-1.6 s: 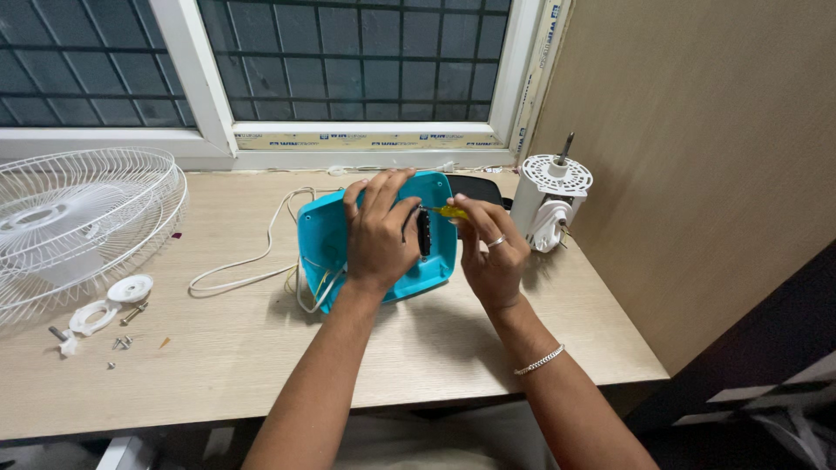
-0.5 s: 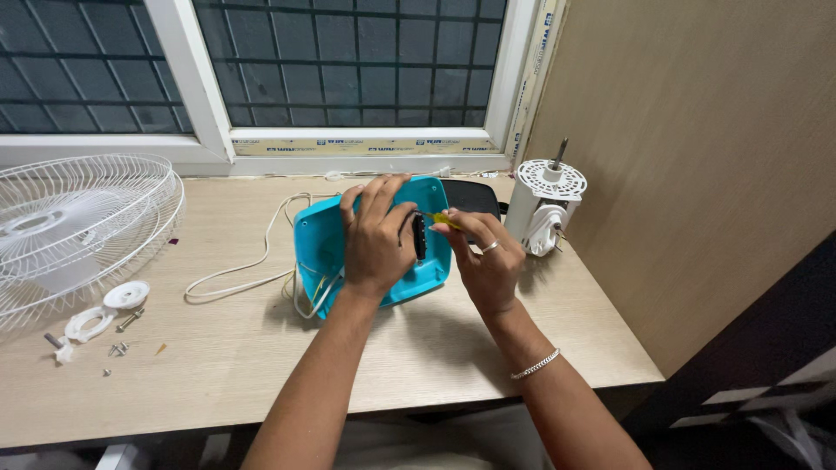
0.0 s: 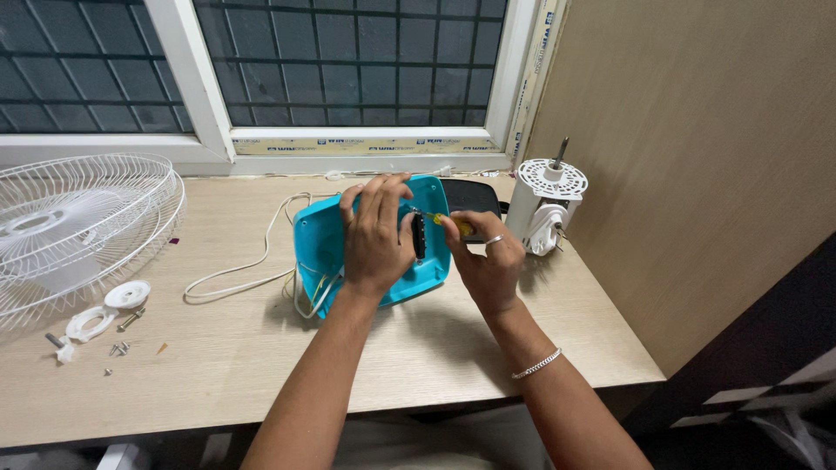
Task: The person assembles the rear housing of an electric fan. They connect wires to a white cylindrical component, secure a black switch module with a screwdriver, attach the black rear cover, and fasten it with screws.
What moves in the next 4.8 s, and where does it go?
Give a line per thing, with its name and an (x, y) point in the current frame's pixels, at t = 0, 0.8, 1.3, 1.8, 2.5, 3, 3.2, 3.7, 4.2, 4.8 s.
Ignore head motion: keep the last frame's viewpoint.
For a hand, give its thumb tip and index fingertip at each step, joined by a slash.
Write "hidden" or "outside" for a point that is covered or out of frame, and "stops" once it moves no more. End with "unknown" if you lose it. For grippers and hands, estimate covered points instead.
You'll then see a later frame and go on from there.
left hand: (411, 218)/(410, 192) (412, 217)/(411, 199) (412, 217)/(410, 200) (410, 217)/(407, 200) (382, 207)/(395, 165) (387, 225)/(393, 180) (382, 220)/(394, 179) (384, 218)/(396, 185) (385, 223)/(396, 188) (387, 224)/(396, 191)
right hand: (443, 222)/(456, 214) (442, 222)/(450, 202) (448, 218)/(447, 197) (438, 222)/(460, 210) (443, 222)/(445, 207) (433, 228)/(434, 214) (422, 233)/(436, 220) (441, 227)/(445, 213) (439, 224)/(435, 213) (448, 224)/(452, 189)

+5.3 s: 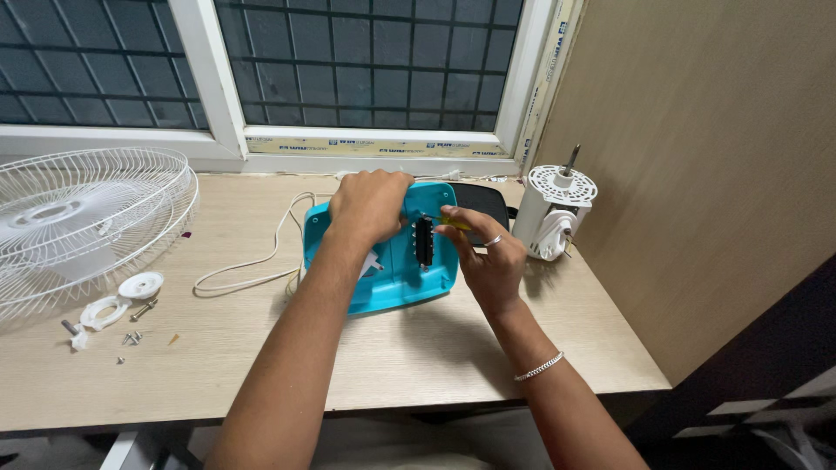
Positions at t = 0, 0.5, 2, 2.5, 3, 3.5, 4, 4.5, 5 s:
right hand: (444, 225)/(451, 210) (448, 225)/(449, 198) (453, 221)/(463, 190) (446, 223)/(456, 200) (443, 229)/(451, 203) (457, 219)/(447, 205) (445, 223)/(465, 204) (455, 218)/(445, 205) (425, 231)/(440, 217)

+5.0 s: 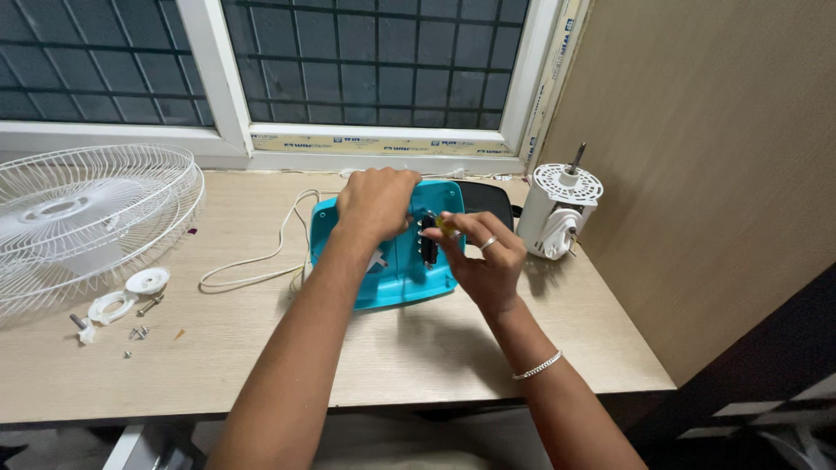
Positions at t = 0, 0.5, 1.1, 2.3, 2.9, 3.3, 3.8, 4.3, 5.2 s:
yellow screwdriver: (447, 227) (470, 225) (488, 227) (504, 244) (501, 222) (480, 240) (498, 227) (521, 210) (509, 228)
black vented cover plate: (481, 204) (481, 204) (481, 204) (481, 204) (481, 204) (481, 204) (492, 205) (504, 168) (502, 208)
left hand: (403, 224)/(411, 191) (401, 224)/(412, 189) (401, 222)/(407, 192) (402, 211)/(408, 157) (340, 200)/(322, 184) (331, 210)/(316, 200) (338, 219)/(328, 217) (345, 211)/(342, 218) (391, 211)/(355, 154)
right hand: (430, 229)/(445, 215) (447, 219)/(468, 223) (502, 212)/(503, 215) (533, 197)/(511, 225) (488, 213)/(498, 220) (468, 246)/(477, 236) (471, 229)/(480, 232) (508, 193)/(512, 199) (527, 186)/(508, 203)

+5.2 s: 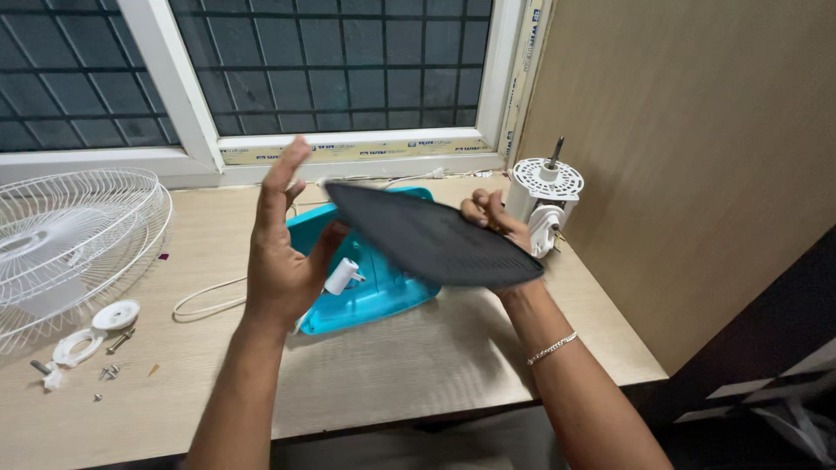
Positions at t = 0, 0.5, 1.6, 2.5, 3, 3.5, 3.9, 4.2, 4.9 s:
yellow screwdriver: (488, 227) (481, 239) (485, 227) (462, 227) (461, 226) (454, 237) (445, 241) (447, 238) (452, 236)
black vented cover plate: (432, 238) (335, 187) (381, 208) (360, 251) (366, 247) (357, 254) (357, 269) stops
left hand: (355, 225)/(310, 167) (248, 175)/(258, 199) (288, 244)/(278, 214) (283, 317)/(275, 296) (289, 317)/(281, 302) (280, 293)/(271, 289) (274, 281)/(274, 282) (283, 285)/(276, 277) (322, 315)/(284, 266)
right hand: (501, 184)/(483, 203) (490, 192)/(456, 202) (473, 204)/(468, 214) (438, 222)/(437, 220) (440, 221)/(439, 222) (431, 235)/(439, 234) (426, 240)/(435, 235) (432, 238)/(437, 236) (437, 234)/(434, 235)

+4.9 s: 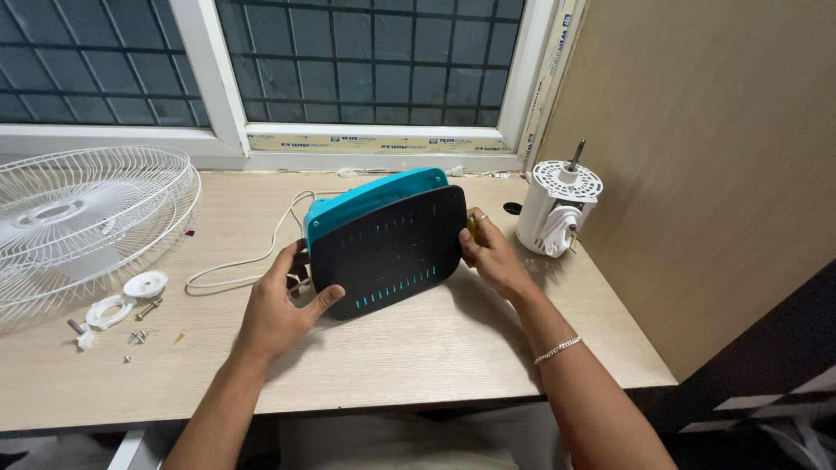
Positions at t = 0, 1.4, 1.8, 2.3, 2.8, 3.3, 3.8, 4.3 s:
turquoise fan base housing: (379, 235) (384, 242) (379, 239) (379, 238) (378, 240) (372, 249) (372, 253) (372, 257)
black vented cover plate: (389, 252) (391, 243) (387, 249) (388, 246) (386, 248) (376, 257) (374, 261) (375, 265)
left hand: (346, 296)/(310, 248) (351, 296)/(326, 253) (346, 292)/(324, 254) (347, 292)/(325, 257) (336, 281)/(321, 257) (335, 274)/(296, 242) (324, 272)/(298, 246) (324, 273)/(307, 254)
right hand: (459, 227)/(455, 228) (459, 220)/(460, 220) (456, 220)/(458, 225) (457, 219)/(459, 225) (452, 216)/(451, 235) (448, 223)/(435, 223) (445, 230)/(433, 235) (444, 235)/(444, 248)

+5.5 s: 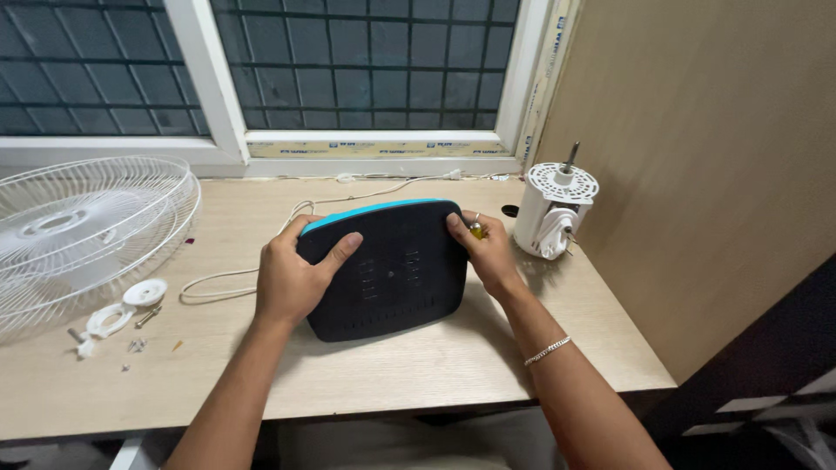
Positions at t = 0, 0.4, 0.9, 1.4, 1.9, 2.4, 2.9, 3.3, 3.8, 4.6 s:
turquoise fan base housing: (383, 264) (395, 247) (392, 246) (406, 238) (397, 236) stops
yellow screwdriver: (477, 231) (479, 240) (470, 258) (479, 253) (471, 231) (338, 332) (346, 332) stops
black vented cover plate: (385, 272) (399, 254) (394, 250) (408, 242) (399, 241) stops
left hand: (360, 240)/(335, 232) (375, 229)/(345, 218) (367, 310)/(340, 289) (383, 300)/(358, 279) (315, 251)/(296, 252) (307, 284)/(293, 287) (149, 342)/(143, 321) (158, 340)/(125, 337) (151, 339)/(140, 341) (350, 278)/(353, 291)
right hand: (449, 218)/(439, 224) (448, 233)/(457, 244) (447, 278)/(465, 258) (452, 267)/(477, 242) (443, 235)/(450, 220) (337, 348)/(320, 339) (283, 341)/(268, 332) (240, 365)/(228, 359) (248, 376)/(239, 371) (357, 297)/(356, 287)

